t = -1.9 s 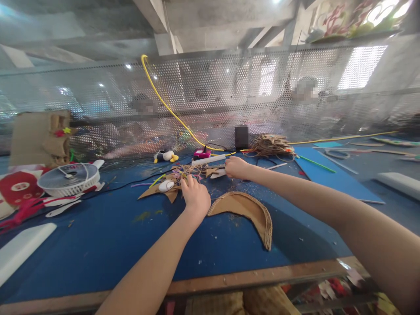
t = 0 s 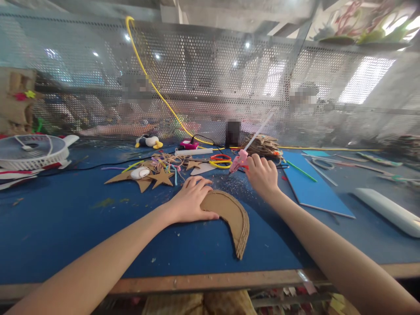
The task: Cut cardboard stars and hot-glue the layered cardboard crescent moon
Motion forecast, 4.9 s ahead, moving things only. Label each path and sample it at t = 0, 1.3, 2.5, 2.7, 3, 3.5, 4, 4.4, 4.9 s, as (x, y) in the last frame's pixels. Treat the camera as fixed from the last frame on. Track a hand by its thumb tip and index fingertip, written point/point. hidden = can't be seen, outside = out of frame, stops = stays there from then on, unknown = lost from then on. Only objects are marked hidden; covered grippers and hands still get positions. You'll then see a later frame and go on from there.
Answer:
layered cardboard crescent moon: (232, 212) (235, 210) (235, 210) (235, 210) (235, 210) (235, 209) (246, 211) (246, 205) (247, 205)
pink hot glue gun: (240, 161) (252, 163) (253, 162) (253, 162) (253, 162) (253, 161) (253, 157) (242, 164) (238, 171)
left hand: (220, 218)/(214, 192) (213, 176)/(213, 176) (223, 176)/(221, 178) (223, 176)/(222, 178) (224, 177)/(223, 178) (204, 214)/(212, 189) (216, 206)/(215, 194) (216, 204)/(208, 196) (209, 188)/(208, 194)
right hand: (249, 166)/(249, 164) (251, 172)/(257, 169) (251, 171)/(256, 170) (251, 172)/(256, 171) (251, 172)/(257, 172) (251, 171)/(258, 172) (250, 166)/(261, 171) (243, 173)/(250, 175) (240, 181)/(247, 179)

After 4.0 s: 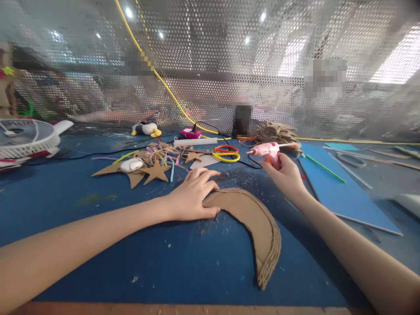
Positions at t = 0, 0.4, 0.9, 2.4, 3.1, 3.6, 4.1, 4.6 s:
layered cardboard crescent moon: (254, 216) (253, 210) (255, 210) (255, 210) (255, 209) (256, 217) (256, 223) (256, 235)
pink hot glue gun: (266, 151) (251, 160) (245, 167) (239, 172) (240, 171) (253, 166) (243, 171) (243, 171)
left hand: (217, 211)/(217, 194) (217, 207)/(207, 197) (209, 188)/(208, 194) (211, 198)/(210, 196) (210, 199)/(210, 195) (209, 196)/(211, 196) stops
right hand: (262, 162)/(276, 168) (253, 170)/(261, 173) (248, 179)/(257, 178) (248, 179)/(251, 179) (253, 174)/(249, 171) (257, 175)/(263, 175) (238, 194)/(226, 187) (238, 197)/(227, 198)

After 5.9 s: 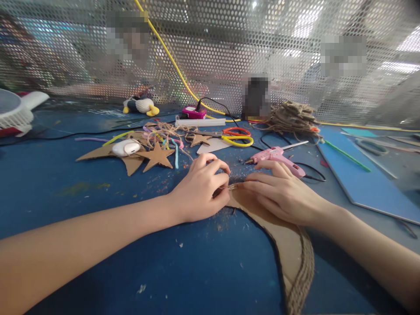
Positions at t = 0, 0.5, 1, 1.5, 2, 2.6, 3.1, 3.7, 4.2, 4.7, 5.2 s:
layered cardboard crescent moon: (280, 229) (279, 229) (281, 230) (277, 219) (277, 211) (274, 197) (277, 199) (278, 199) stops
pink hot glue gun: (272, 157) (272, 157) (272, 157) (272, 157) (272, 157) (272, 156) (275, 142) (282, 142) (268, 155) (262, 158) (260, 159)
left hand: (226, 187)/(222, 195) (226, 186)/(224, 194) (226, 186)/(223, 194) (233, 204)/(225, 188) (234, 206)/(221, 191) (234, 202)/(219, 188) (228, 201)/(221, 189) (226, 186)/(219, 191) (223, 174)/(221, 184) (221, 172)/(221, 182) (222, 175)/(221, 183)
right hand: (256, 190)/(241, 188) (255, 191)/(239, 187) (256, 189)/(242, 186) (261, 176)/(269, 182) (263, 174)/(263, 173) (275, 164)/(282, 168) (283, 154)/(285, 138) (283, 156)/(287, 151) (267, 167)/(281, 168) (265, 169)/(278, 172) (267, 170)/(274, 172)

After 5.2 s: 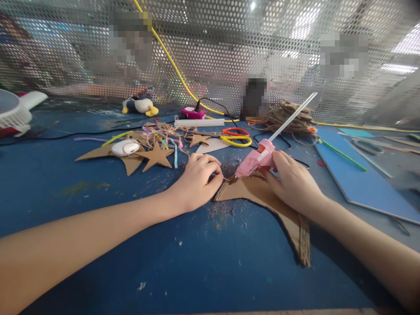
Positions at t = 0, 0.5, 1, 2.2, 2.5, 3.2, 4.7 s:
layered cardboard crescent moon: (276, 200) (276, 200) (276, 199) (275, 199) (276, 209) (278, 219) (279, 222)
pink hot glue gun: (258, 158) (260, 157) (262, 155) (280, 145) (274, 154) stops
left hand: (221, 175)/(220, 183) (223, 185)/(221, 186) (223, 186)/(220, 186) (228, 198)/(221, 187) (227, 196)/(224, 187) (227, 183)/(222, 190) (227, 185)/(222, 192)
right hand: (265, 169)/(271, 172) (268, 166)/(272, 170) (273, 164)/(273, 166) (283, 156)/(290, 136) (278, 163)/(287, 147) (257, 185)/(242, 183) (250, 191)/(236, 186)

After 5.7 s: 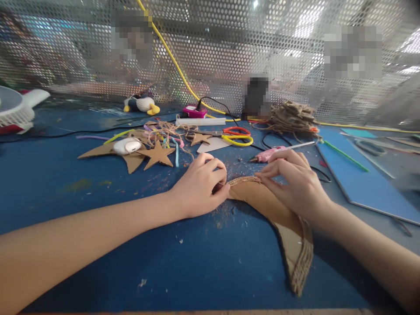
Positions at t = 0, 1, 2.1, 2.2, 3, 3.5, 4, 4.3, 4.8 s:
layered cardboard crescent moon: (278, 213) (279, 214) (279, 204) (279, 204) (279, 200) stops
left hand: (228, 184)/(221, 191) (234, 196)/(223, 186) (227, 182)/(222, 189) (226, 182)/(222, 188) (232, 193)/(221, 193) (234, 195)/(221, 193) (235, 196)/(222, 193) stops
right hand: (262, 174)/(264, 180) (250, 196)/(250, 175) (253, 198)/(237, 183) (252, 198)/(237, 183) (278, 160)/(274, 168) (272, 163)/(267, 162) (273, 160)/(274, 166) (273, 161)/(271, 165) (279, 160)/(264, 146)

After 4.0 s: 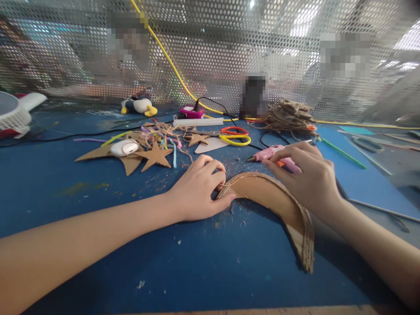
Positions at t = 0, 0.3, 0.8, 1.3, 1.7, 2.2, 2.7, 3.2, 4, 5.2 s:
pink hot glue gun: (272, 153) (272, 153) (272, 153) (277, 148) (279, 146) (263, 151) (258, 157) (256, 159) (256, 158) (260, 157)
left hand: (233, 196)/(219, 194) (233, 196)/(219, 194) (232, 199)/(219, 194) (232, 197)/(218, 193) (227, 181)/(222, 189) (224, 177)/(223, 185) (225, 177)/(225, 186) (225, 178)/(224, 186) stops
right hand: (269, 159)/(271, 165) (269, 161)/(268, 164) (276, 159)/(261, 145) unknown

